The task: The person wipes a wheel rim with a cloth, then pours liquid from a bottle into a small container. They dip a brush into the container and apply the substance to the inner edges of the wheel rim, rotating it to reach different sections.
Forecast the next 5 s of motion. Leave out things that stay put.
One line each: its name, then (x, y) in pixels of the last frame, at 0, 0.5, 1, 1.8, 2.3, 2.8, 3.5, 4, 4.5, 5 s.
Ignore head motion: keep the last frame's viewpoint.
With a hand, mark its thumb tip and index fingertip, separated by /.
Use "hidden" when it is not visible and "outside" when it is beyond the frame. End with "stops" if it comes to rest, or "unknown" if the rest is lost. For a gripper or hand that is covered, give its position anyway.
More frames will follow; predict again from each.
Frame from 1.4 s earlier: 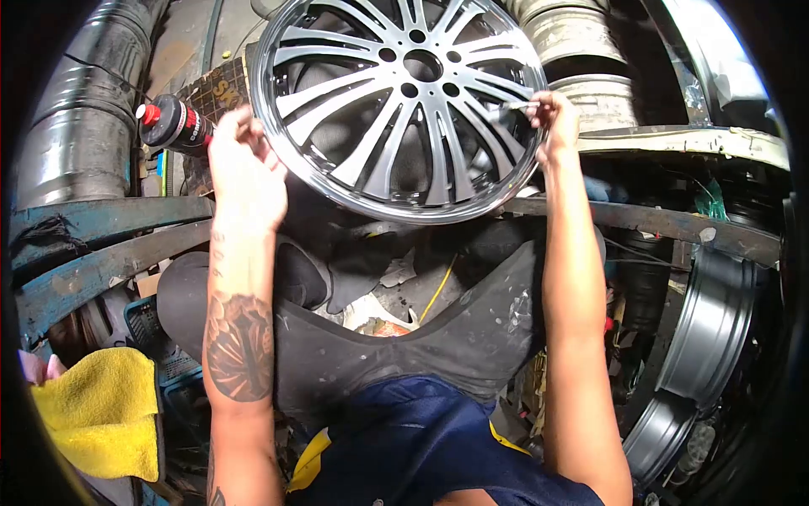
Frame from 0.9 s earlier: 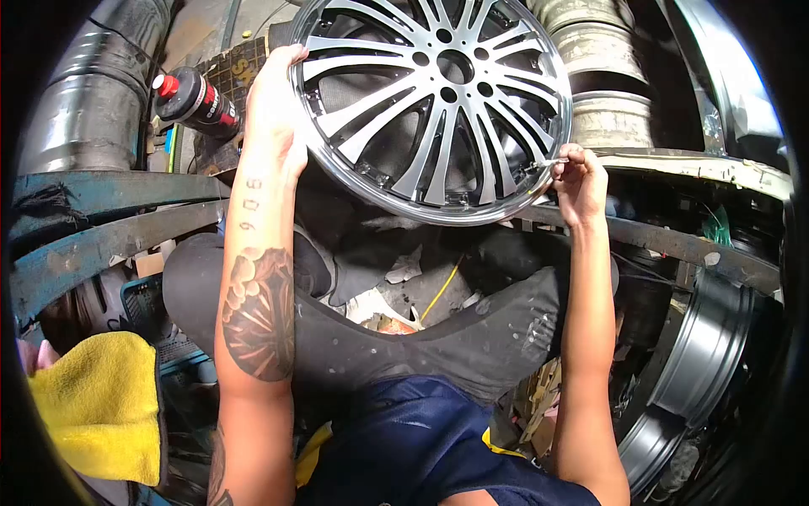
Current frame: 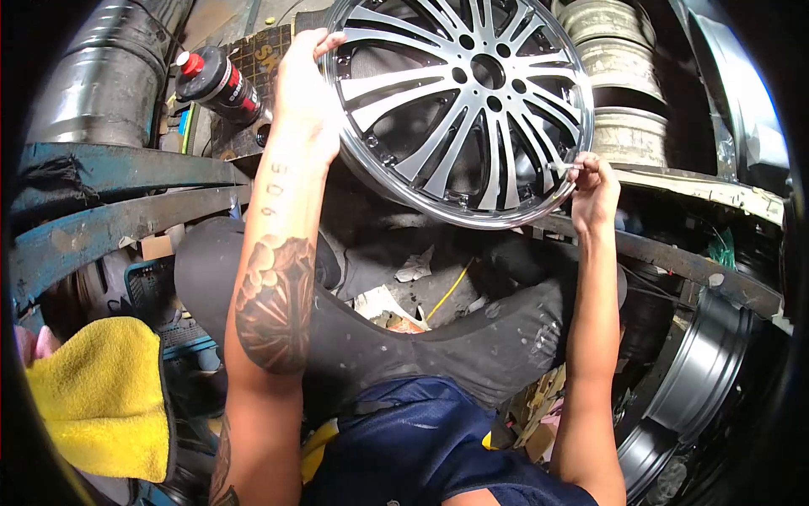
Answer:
silver and black spoked wheel rim: (468, 101) (483, 98) (482, 111) (476, 119) (469, 122) stops
thin paintbrush: (584, 167) (612, 134) (568, 240) (524, 232) stops
left hand: (315, 32)/(332, 35) (337, 84)/(354, 104) (337, 67)/(350, 68) (353, 67)/(357, 63) (381, 63)/(394, 59) (393, 78)/(372, 60) stops
right hand: (592, 157)/(578, 159) (618, 128)/(605, 124) (563, 226)/(560, 218) (501, 222)/(503, 211) stops

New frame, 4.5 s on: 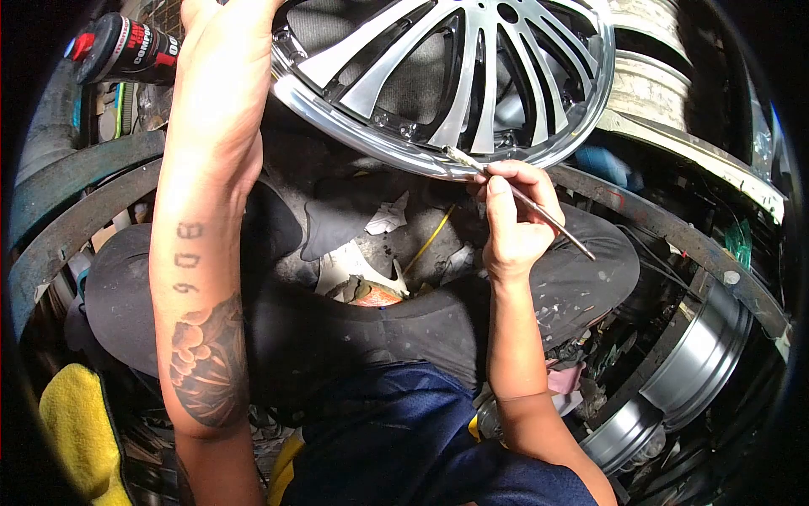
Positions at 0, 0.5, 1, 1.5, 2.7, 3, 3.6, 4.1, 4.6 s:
thin paintbrush: (522, 200) (523, 201) (525, 201) (526, 201) (531, 203) (531, 203) (537, 204) (535, 158) (520, 142)
right hand: (489, 181)/(493, 166) (492, 181)/(496, 167) (496, 182)/(501, 168) (498, 181)/(504, 168) (502, 183)/(509, 171) (506, 182)/(508, 171) (511, 184)/(513, 174) (475, 146)/(534, 105) (463, 148)/(520, 91)

